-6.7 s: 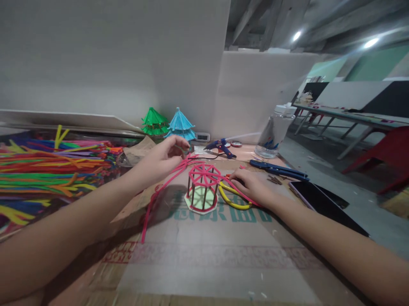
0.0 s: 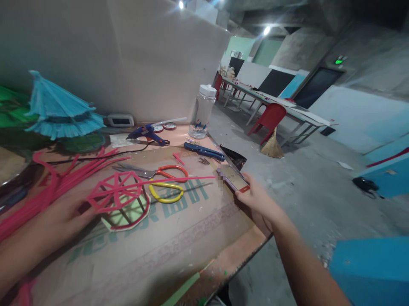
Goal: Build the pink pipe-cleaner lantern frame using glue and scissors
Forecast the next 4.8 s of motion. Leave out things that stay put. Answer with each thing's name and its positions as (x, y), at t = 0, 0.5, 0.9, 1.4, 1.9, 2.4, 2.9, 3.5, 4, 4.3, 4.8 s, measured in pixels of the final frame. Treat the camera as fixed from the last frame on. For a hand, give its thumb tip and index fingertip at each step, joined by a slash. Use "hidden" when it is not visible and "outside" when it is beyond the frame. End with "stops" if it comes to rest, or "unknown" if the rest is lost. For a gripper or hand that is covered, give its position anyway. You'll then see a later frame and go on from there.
smartphone: (233, 178) (242, 182) (272, 183) (252, 192) (250, 189) (241, 188) stops
right hand: (237, 191)/(239, 174) (239, 182)/(240, 165) (248, 177)/(251, 159) (236, 195)/(239, 174) (232, 175)/(234, 163) (211, 157)/(212, 151) (201, 147)/(201, 142) (218, 161)/(219, 157) (210, 160)/(211, 156) (202, 158)/(202, 154) (207, 158)/(207, 153)

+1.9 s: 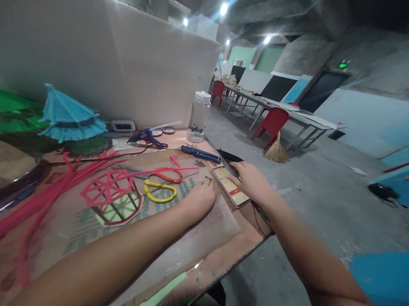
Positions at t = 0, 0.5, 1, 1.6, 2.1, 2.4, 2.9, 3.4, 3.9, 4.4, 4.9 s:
left hand: (211, 193)/(214, 188) (212, 191)/(212, 187) (211, 196)/(212, 194) (210, 188)/(204, 176) (206, 190)/(202, 181) (198, 202)/(199, 190) (191, 214)/(195, 201) (191, 214)/(194, 201) (191, 214)/(194, 201) (191, 214)/(194, 201) (186, 220)/(184, 220)
right hand: (226, 177)/(228, 165) (207, 159)/(208, 154) (197, 151)/(198, 146) (214, 164)/(215, 160) (207, 163)/(207, 159) (197, 161)/(198, 156) (203, 161)/(204, 156) (206, 169)/(207, 164) (197, 154)/(198, 154) (246, 206)/(244, 176) (234, 183)/(238, 164)

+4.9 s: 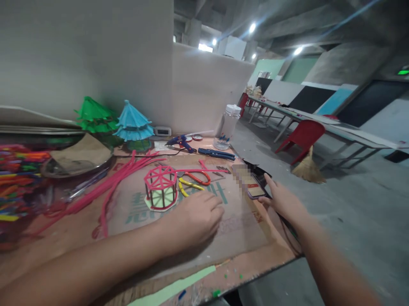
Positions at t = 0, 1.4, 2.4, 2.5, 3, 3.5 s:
pink pipe-cleaner lantern frame: (161, 186) (163, 185) (150, 189) (149, 189) (145, 181) (143, 181)
blue hot glue gun: (180, 141) (179, 140) (191, 127) (194, 127) (187, 140) (178, 156)
left hand: (219, 217)/(216, 217) (162, 162)/(162, 165) (157, 173)/(158, 178) (156, 172)/(154, 177) (144, 156)/(141, 161) (144, 155)/(143, 159)
right hand: (261, 194)/(265, 175) (187, 149)/(189, 140) (181, 136)/(183, 138) (184, 135)/(184, 135) unknown

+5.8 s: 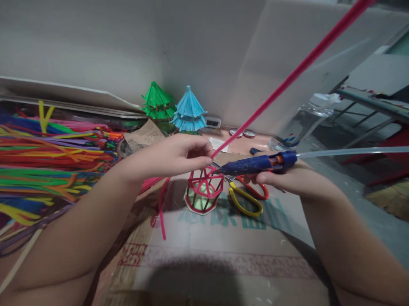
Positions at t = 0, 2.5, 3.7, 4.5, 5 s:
blue hot glue gun: (261, 164) (265, 171) (264, 170) (241, 140) (231, 136)
bunch of pink pipe cleaners: (156, 182) (156, 182) (156, 182) (156, 182) (173, 172)
left hand: (213, 163)/(207, 164) (213, 164)/(207, 166) (213, 165)/(206, 166) (218, 174)/(214, 176) (206, 155)/(201, 145)
right hand: (250, 179)/(248, 176) (255, 188)/(263, 189) (255, 187)/(261, 188) (235, 144)/(238, 148) (225, 141)/(228, 142)

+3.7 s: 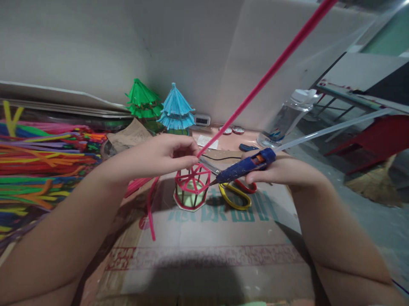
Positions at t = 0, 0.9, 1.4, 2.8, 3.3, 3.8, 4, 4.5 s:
pink pipe-cleaner lantern frame: (192, 185) (193, 188) (191, 184) hidden (212, 207) (224, 245) (217, 219) (218, 220)
blue hot glue gun: (249, 164) (230, 136) (220, 133) (236, 151) stops
bunch of pink pipe cleaners: (144, 183) (144, 183) (159, 171) (156, 193) stops
left hand: (199, 162)/(193, 164) (205, 171)/(201, 173) (191, 152)/(187, 143) unknown
right hand: (241, 181)/(248, 182) (224, 141)/(228, 145) (215, 138)/(218, 139) (257, 173)/(248, 168) (242, 205)/(240, 194) (252, 223)/(240, 220) (247, 215)/(238, 215) (247, 208)/(241, 208)

